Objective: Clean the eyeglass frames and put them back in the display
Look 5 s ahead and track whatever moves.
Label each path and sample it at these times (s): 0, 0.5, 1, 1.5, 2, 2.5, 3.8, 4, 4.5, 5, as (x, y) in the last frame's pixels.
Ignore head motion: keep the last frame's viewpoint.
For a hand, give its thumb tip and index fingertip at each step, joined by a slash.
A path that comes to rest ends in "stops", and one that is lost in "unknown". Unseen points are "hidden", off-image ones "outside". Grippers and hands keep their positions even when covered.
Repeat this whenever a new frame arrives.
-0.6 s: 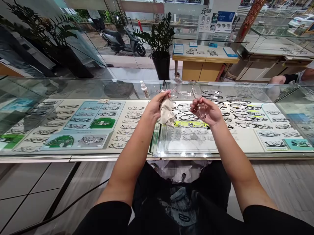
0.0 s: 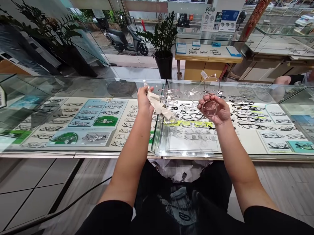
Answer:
thin round metal-framed eyeglasses: (210, 96) (208, 96) (210, 96) (208, 94) (196, 98) (189, 105) (194, 99) (190, 104) (192, 102) (191, 102)
beige cleaning cloth: (159, 106) (157, 104) (150, 103) (165, 110) (170, 117) (172, 104) (172, 101) (172, 101) (143, 104) (118, 113)
small white spray bottle: (146, 87) (147, 89) (134, 79) (159, 88) (174, 99) (183, 102) (180, 100) (180, 100) (134, 67) (141, 91)
left hand: (148, 83)/(146, 88) (149, 86)/(149, 88) (138, 75)/(136, 81) (162, 84)/(160, 87) (173, 90)/(177, 103) (183, 93)/(177, 109) unknown
right hand: (213, 98)/(209, 100) (210, 98)/(206, 102) (212, 97)/(206, 101) (210, 96)/(209, 98) (196, 99)/(196, 101) (187, 107)/(188, 108) (195, 100)/(194, 102) (190, 104)/(190, 107) (192, 103)/(192, 105) (192, 103)/(192, 105)

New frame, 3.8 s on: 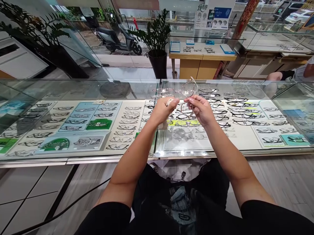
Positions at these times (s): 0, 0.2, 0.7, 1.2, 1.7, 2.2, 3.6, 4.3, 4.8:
thin round metal-framed eyeglasses: (187, 99) (184, 104) (186, 101) (184, 101) (184, 101) (188, 99) (190, 97) stops
beige cleaning cloth: (165, 102) (165, 101) (135, 106) (111, 116) (111, 116) hidden (177, 123) (178, 122) (180, 123)
small white spray bottle: (173, 100) (172, 100) (121, 67) (134, 92) (137, 94) (139, 96) stops
right hand: (188, 99)/(188, 101) (183, 104)/(184, 106) (186, 103)/(186, 105) (185, 103)/(186, 105) (184, 104)/(186, 105) (189, 101)/(190, 102) (190, 97)/(190, 98) (190, 98)/(190, 100) (190, 98)/(190, 101)

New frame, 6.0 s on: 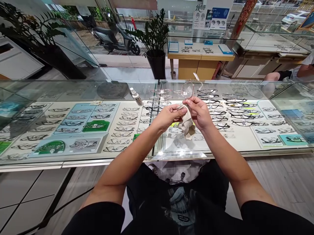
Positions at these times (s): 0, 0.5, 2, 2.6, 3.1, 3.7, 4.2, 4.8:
thin round metal-framed eyeglasses: (187, 99) (186, 100) (185, 99) (187, 98) (187, 99) (182, 112) (183, 110) (178, 113)
beige cleaning cloth: (186, 122) (184, 123) (183, 121) (181, 121) (180, 121) (173, 117) (174, 113) (171, 118)
left hand: (190, 110)/(184, 112) (187, 109)/(175, 107) (191, 108)/(188, 105) (190, 108)/(187, 102) (182, 100)/(184, 109) (174, 94)/(174, 106) (182, 111)/(179, 102) (172, 94)/(172, 107)
right hand: (188, 101)/(188, 103) (186, 103)/(188, 105) (186, 100)/(187, 103) (184, 100)/(186, 102) (190, 99)/(190, 102) (181, 112)/(184, 114) (182, 109)/(185, 112) (176, 113)/(180, 116)

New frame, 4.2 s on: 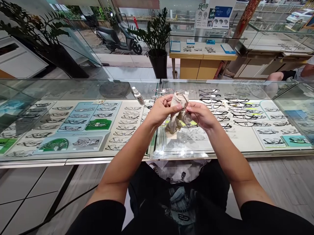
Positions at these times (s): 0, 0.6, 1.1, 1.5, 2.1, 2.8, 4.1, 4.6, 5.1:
thin round metal-framed eyeglasses: (185, 110) (180, 112) (183, 111) (182, 112) (182, 112) (180, 113) (188, 116) (176, 99) (176, 94)
beige cleaning cloth: (177, 112) (173, 118) (176, 115) (174, 117) (175, 115) (171, 116) (121, 124) stops
left hand: (185, 110)/(181, 101) (175, 93)/(174, 106) (188, 109)/(179, 103) (178, 95)/(176, 105) (185, 104)/(178, 106) (169, 92)/(163, 110) (186, 120)/(179, 102) (174, 109)/(159, 94) (170, 105)/(159, 93)
right hand: (185, 108)/(188, 111) (178, 112)/(182, 116) (182, 111)/(185, 113) (181, 111)/(185, 116) (181, 112)/(182, 116) (185, 115)/(184, 116) (190, 115)/(192, 118) (199, 97)/(192, 99) (189, 103)/(194, 94)

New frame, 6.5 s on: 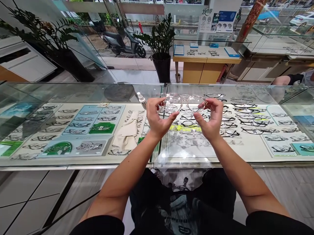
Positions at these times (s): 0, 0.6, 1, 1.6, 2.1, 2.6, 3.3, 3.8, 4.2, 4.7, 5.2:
left hand: (178, 116)/(165, 99) (179, 117)/(164, 99) (179, 116)/(165, 99) (179, 114)/(166, 98) (179, 110)/(169, 97) (180, 111)/(167, 97) (180, 108)/(167, 94) (181, 109)/(167, 95) (181, 110)/(168, 96) (182, 108)/(171, 96) (182, 111)/(167, 96)
right hand: (194, 113)/(206, 101) (193, 113)/(204, 101) (193, 113)/(202, 101) (194, 112)/(203, 101) (196, 112)/(205, 100) (196, 110)/(203, 98) (194, 111)/(205, 99) (206, 103)/(205, 101) (205, 102)/(204, 102) (208, 101)/(208, 101) (203, 102)/(202, 103)

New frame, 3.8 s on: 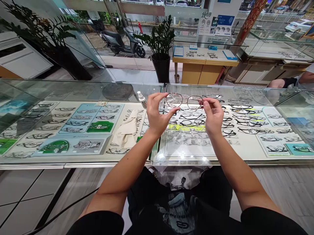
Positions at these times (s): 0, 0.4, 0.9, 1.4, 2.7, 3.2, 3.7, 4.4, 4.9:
thin round metal-framed eyeglasses: (184, 101) (184, 101) (186, 101) (184, 101) (187, 111) (186, 97) (184, 98) stops
left hand: (180, 108)/(167, 94) (180, 109)/(168, 95) (181, 107)/(171, 95) (181, 110)/(167, 95) (180, 107)/(180, 116) (149, 88)/(148, 98) (145, 88)/(142, 96) (148, 90)/(145, 98) (151, 93)/(147, 98)
right hand: (204, 102)/(203, 101) (203, 102)/(202, 102) (206, 101)/(206, 101) (201, 102)/(200, 102) (183, 123)/(185, 117) (191, 104)/(190, 105) (191, 101)/(190, 103) (189, 101)/(189, 103) (190, 107)/(191, 107)

